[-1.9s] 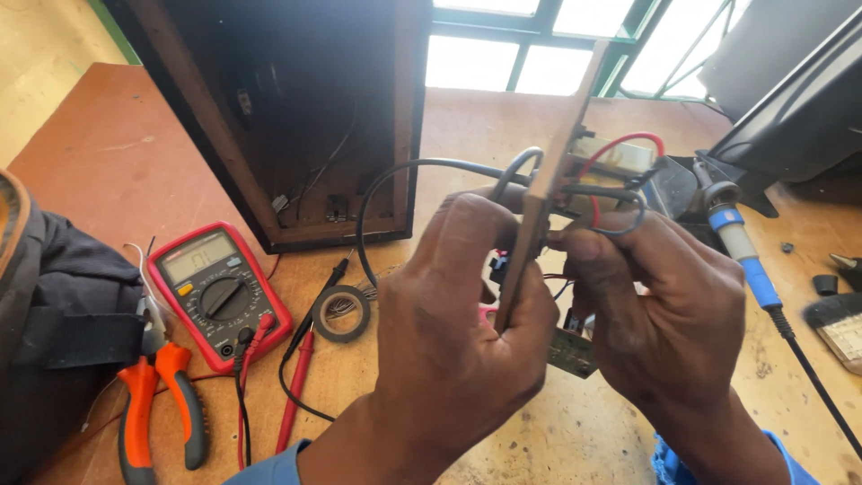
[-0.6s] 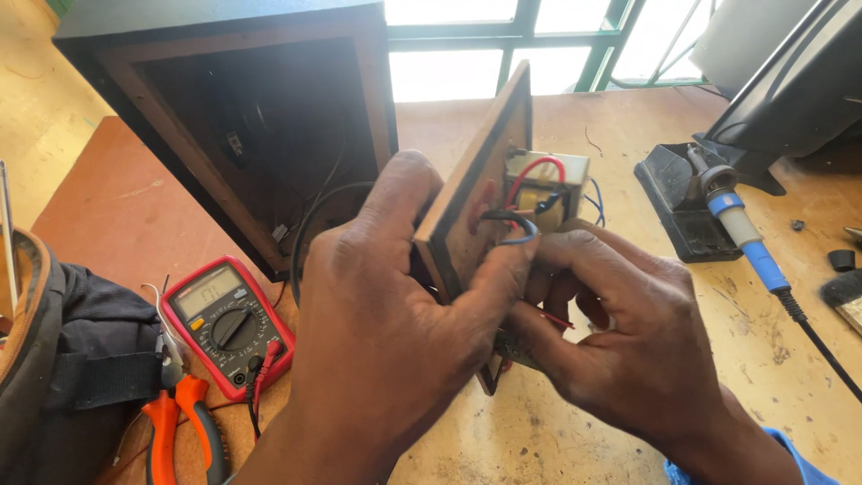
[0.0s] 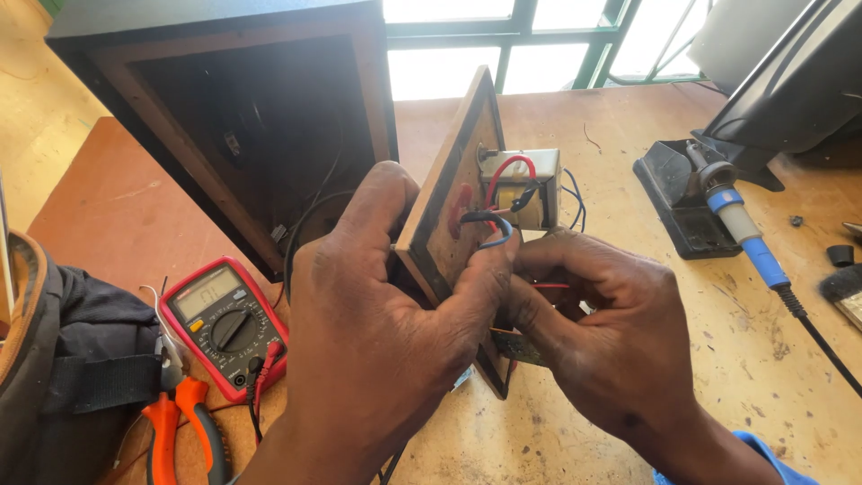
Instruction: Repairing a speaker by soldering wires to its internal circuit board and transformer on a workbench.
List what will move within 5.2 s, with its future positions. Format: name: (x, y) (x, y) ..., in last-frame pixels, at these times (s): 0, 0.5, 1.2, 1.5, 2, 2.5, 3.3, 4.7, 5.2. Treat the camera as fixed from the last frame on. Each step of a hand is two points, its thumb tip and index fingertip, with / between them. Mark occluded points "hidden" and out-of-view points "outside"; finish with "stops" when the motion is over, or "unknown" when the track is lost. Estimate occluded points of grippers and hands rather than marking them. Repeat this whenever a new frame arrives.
wooden speaker panel with transformer and circuit board: (469, 232) (467, 233) (465, 235) (454, 239) stops
left hand: (500, 243)/(412, 269) (511, 244)/(407, 274) (507, 253)/(414, 278) (503, 245)/(400, 280) (493, 248)/(405, 281) (477, 238)/(409, 279) (476, 235)/(401, 277) (484, 244)/(410, 282) (474, 243)/(412, 275)
right hand: (490, 281)/(491, 273) (494, 286)/(503, 289) (499, 280)/(507, 294) (488, 281)/(492, 296) (475, 282)/(489, 293) (563, 272)/(559, 233) (564, 274)/(538, 234) (552, 294)/(530, 225) (563, 289)/(528, 234)

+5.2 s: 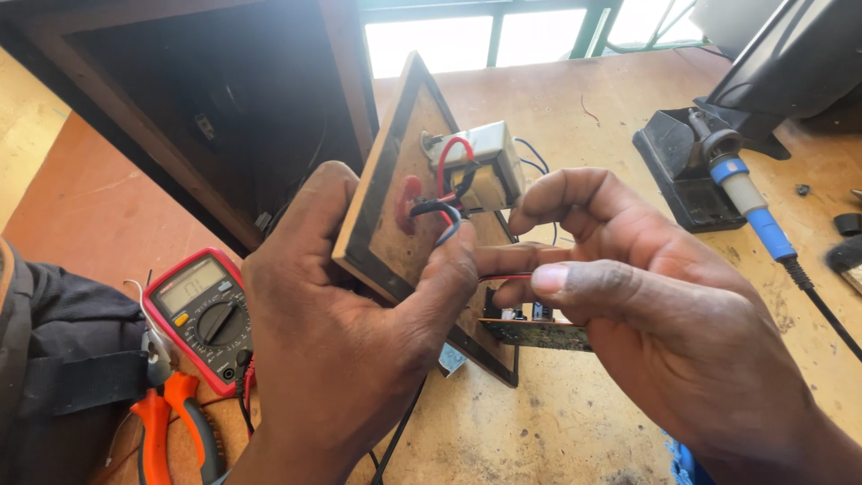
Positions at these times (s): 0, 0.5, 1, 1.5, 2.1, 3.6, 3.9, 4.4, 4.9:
wooden speaker panel with transformer and circuit board: (428, 226) (432, 225) (425, 232) (428, 231) (433, 234) (435, 235) (435, 238) (429, 240) (432, 246)
left hand: (455, 229)/(387, 267) (452, 228)/(396, 252) (447, 227)/(385, 271) (464, 232)/(386, 289) (473, 252)/(382, 302) (480, 242)/(394, 292) (476, 248)/(393, 295) stops
right hand: (553, 276)/(515, 217) (516, 284)/(510, 210) (449, 271)/(455, 247) (464, 275)/(488, 231) (484, 267)/(494, 225) (488, 280)/(500, 241) (488, 278)/(503, 240) (489, 278)/(504, 233) (493, 272)/(520, 225)

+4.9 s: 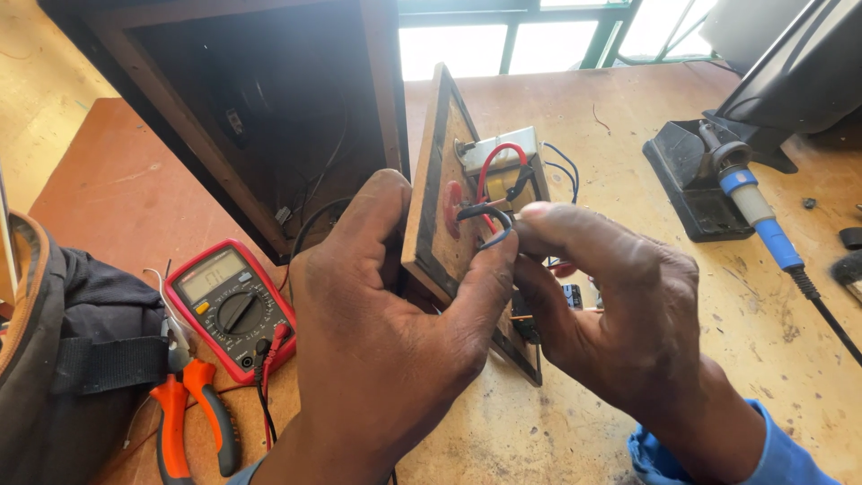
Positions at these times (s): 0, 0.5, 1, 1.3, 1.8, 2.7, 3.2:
wooden speaker panel with transformer and circuit board: (463, 229) (459, 229) (493, 249) (512, 269) (550, 282) (548, 295) (548, 295)
left hand: (505, 230)/(422, 278) (472, 209)/(421, 244) (459, 201)/(445, 199) (461, 243)/(453, 238) (500, 326)/(477, 318) (369, 268)/(371, 256) (381, 271)/(380, 280)
right hand: (513, 261)/(542, 216) (482, 265)/(525, 188) (607, 315)/(557, 261) (631, 296)/(597, 251) (636, 270)/(612, 225) (613, 256)/(601, 224) (667, 202)/(636, 193)

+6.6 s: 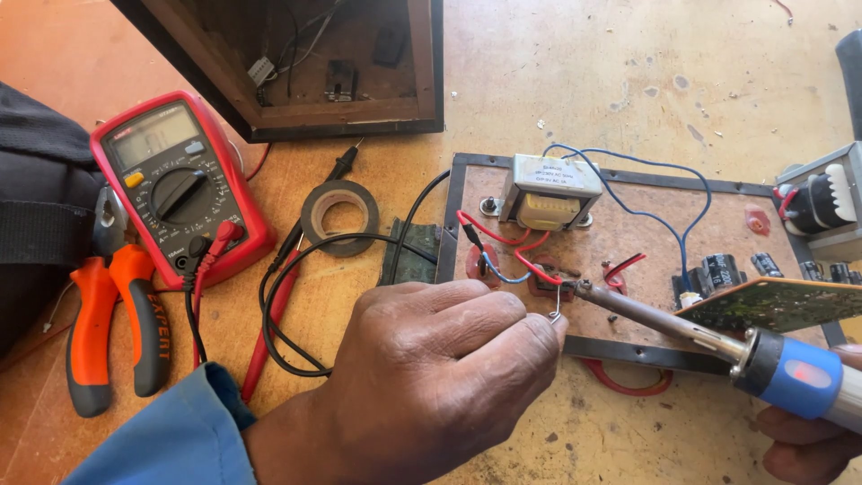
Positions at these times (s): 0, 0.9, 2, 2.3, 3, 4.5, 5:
blue and grey soldering iron: hidden (791, 396) (793, 403) (789, 404) (773, 402) (780, 369) (775, 379)
bundle of silver solder wire: (555, 314) (561, 310) (528, 356) (525, 360) (522, 357) (517, 343) (525, 320)
left hand: (558, 323)/(522, 355) (566, 316)/(533, 347) (567, 314)/(556, 327) (567, 308)/(552, 329) (565, 302)/(551, 320) (555, 288)/(531, 314) (569, 282)/(561, 290)

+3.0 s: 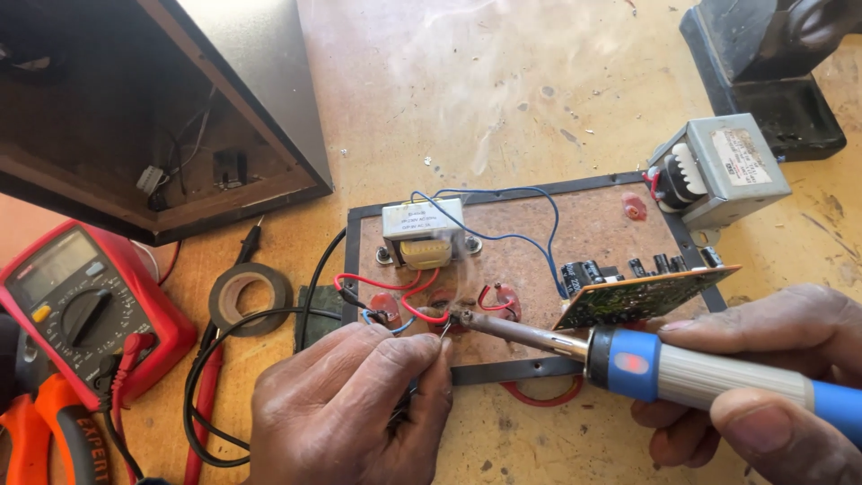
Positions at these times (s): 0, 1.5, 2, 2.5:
blue and grey soldering iron: (680, 373) (703, 333) (692, 345) (677, 362)
bundle of silver solder wire: (407, 397) (395, 387) (407, 361) (407, 374)
left hand: (439, 335)/(433, 354) (419, 327)/(406, 356) (444, 313)/(436, 323) (451, 320)/(442, 337)
right hand: (741, 410)/(683, 333) (386, 96)/(391, 79) unknown

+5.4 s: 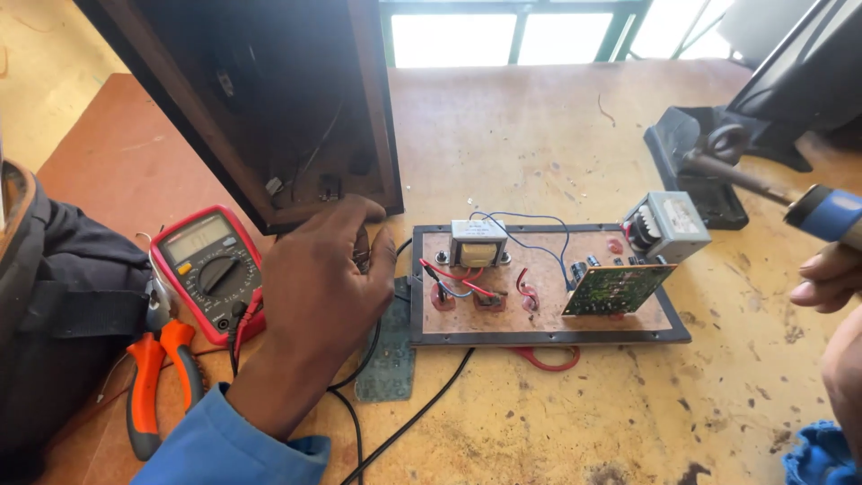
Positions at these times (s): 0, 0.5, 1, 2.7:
blue and grey soldering iron: hidden outside (822, 188) (728, 170)
left hand: (385, 235)/(380, 219) (384, 246)/(380, 235) (389, 259)/(387, 234) (380, 269)/(396, 233)

